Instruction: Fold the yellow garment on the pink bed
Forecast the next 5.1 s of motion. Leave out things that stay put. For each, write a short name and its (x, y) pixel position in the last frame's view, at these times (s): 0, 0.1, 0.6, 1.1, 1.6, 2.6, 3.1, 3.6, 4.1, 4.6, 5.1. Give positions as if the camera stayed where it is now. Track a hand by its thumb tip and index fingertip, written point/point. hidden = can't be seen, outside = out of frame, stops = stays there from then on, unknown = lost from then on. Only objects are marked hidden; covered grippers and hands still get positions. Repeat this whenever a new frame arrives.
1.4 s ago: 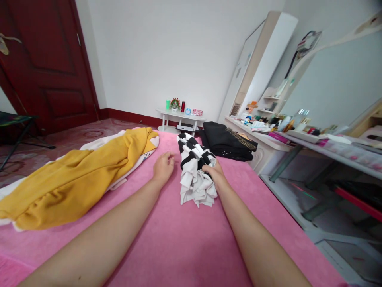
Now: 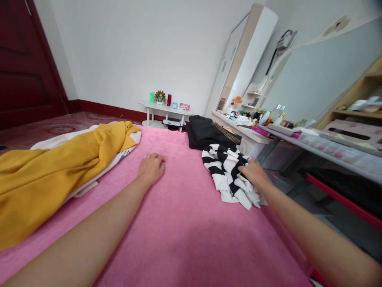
black and white striped garment: (230, 174) (231, 174) (236, 169) (244, 179) stops
yellow garment: (63, 171) (63, 171) (63, 171) (63, 171) (63, 171) (63, 171) (63, 171) (77, 164) (71, 154) (221, 200) (216, 196)
left hand: (164, 162)/(165, 161) (164, 162)/(165, 161) (164, 163)/(165, 161) (164, 164)/(165, 162) (172, 169)/(169, 160) (173, 175)/(168, 164) (166, 192)/(165, 177) (41, 194)/(28, 174) (74, 133)/(62, 133) (180, 196)/(185, 175) (166, 187)/(172, 187)
right hand: (240, 167)/(246, 160) (238, 166)/(243, 156) (213, 181)/(217, 167) (218, 180)/(216, 171) (217, 181)/(218, 169) (220, 181)/(218, 170) stops

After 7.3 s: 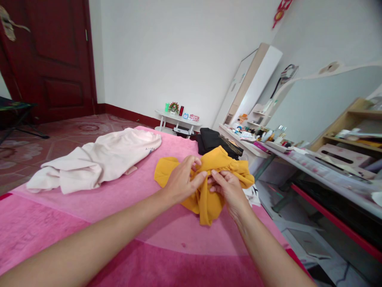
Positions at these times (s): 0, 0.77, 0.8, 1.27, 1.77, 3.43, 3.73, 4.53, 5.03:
yellow garment: (208, 182) (203, 185) (204, 184) (214, 187) (221, 168) (187, 196) (184, 170) (187, 171) (179, 213)
left hand: (205, 174)/(204, 167) (200, 191)/(199, 186) (199, 189)/(199, 185) (198, 180)/(199, 181) (160, 133)/(161, 133) unknown
right hand: (210, 170)/(208, 174) (228, 178)/(228, 180) (234, 176)/(233, 176) (255, 174)/(255, 169) (314, 178)/(307, 175) (270, 146)/(268, 137) (224, 177)/(224, 167) (228, 194)/(218, 193) (235, 264)/(223, 249)

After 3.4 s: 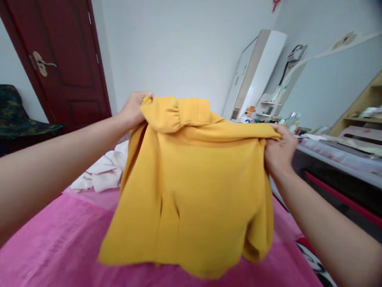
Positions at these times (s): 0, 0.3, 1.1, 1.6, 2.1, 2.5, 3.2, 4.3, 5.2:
yellow garment: (194, 191) (190, 169) (192, 169) (187, 205) (193, 204) (194, 201) (196, 196) (195, 194) (193, 197)
right hand: (266, 138)/(264, 130) (229, 172)/(228, 164) (233, 188)/(223, 187) (240, 248)/(230, 237) (229, 161)/(228, 159) (229, 151)/(231, 150) (222, 149)/(219, 150) (215, 156)/(215, 155) (196, 158)/(197, 153)

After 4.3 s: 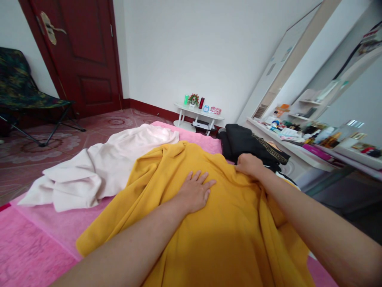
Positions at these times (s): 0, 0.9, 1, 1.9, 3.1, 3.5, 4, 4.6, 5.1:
yellow garment: (206, 219) (203, 227) (201, 232) (197, 231) (199, 248) (197, 243) (197, 247) (195, 230) (203, 233)
left hand: (210, 191)/(215, 181) (210, 190)/(212, 178) (208, 189)/(210, 177) (150, 160)/(146, 151) (159, 201)/(166, 193) (158, 201)/(166, 196) (157, 194)/(157, 177) (154, 192)/(155, 182) (139, 239)/(132, 233)
right hand: (239, 168)/(239, 165) (213, 168)/(216, 159) (204, 175)/(210, 167) (205, 188)/(205, 180) (211, 188)/(208, 183) (183, 192)/(183, 188) (223, 169)/(220, 167) (199, 162)/(201, 154) (204, 157)/(206, 156)

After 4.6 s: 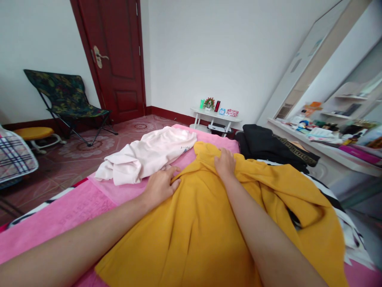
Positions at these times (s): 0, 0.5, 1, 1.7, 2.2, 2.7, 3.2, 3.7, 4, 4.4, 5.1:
yellow garment: (215, 217) (222, 218) (249, 224) (249, 212) (245, 206) (245, 205) (244, 215) (244, 231) (241, 239) (243, 244) (241, 225)
left hand: (179, 180)/(180, 172) (173, 208)/(167, 205) (218, 243)/(210, 239) (230, 186)/(226, 175) (230, 185)/(226, 174) (230, 184)/(227, 174) (230, 185)/(226, 175) (229, 186)/(227, 174) (229, 187)/(227, 176) (224, 176)/(224, 169) (223, 168)/(226, 162)
right hand: (217, 159)/(218, 152) (222, 155)/(224, 154) (242, 154)/(243, 153) (229, 155)/(226, 149) (226, 147)/(223, 151) (223, 152)/(222, 149) (228, 160)/(226, 158) (294, 176)/(300, 177) unknown

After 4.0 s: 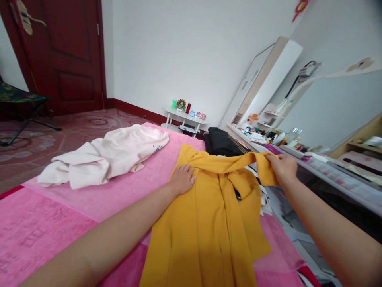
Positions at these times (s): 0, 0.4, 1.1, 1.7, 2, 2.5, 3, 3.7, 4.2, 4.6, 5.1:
yellow garment: (204, 215) (204, 216) (204, 205) (206, 207) (205, 208) stops
left hand: (196, 177)/(195, 169) (192, 168)/(193, 163) (192, 162)/(194, 157) (205, 167)/(204, 160) (206, 166)/(206, 160) (200, 149)/(196, 152) (190, 165)/(191, 164) (197, 150)/(195, 151) (194, 153)/(193, 155) (195, 157)/(196, 153) (194, 158)/(196, 157)

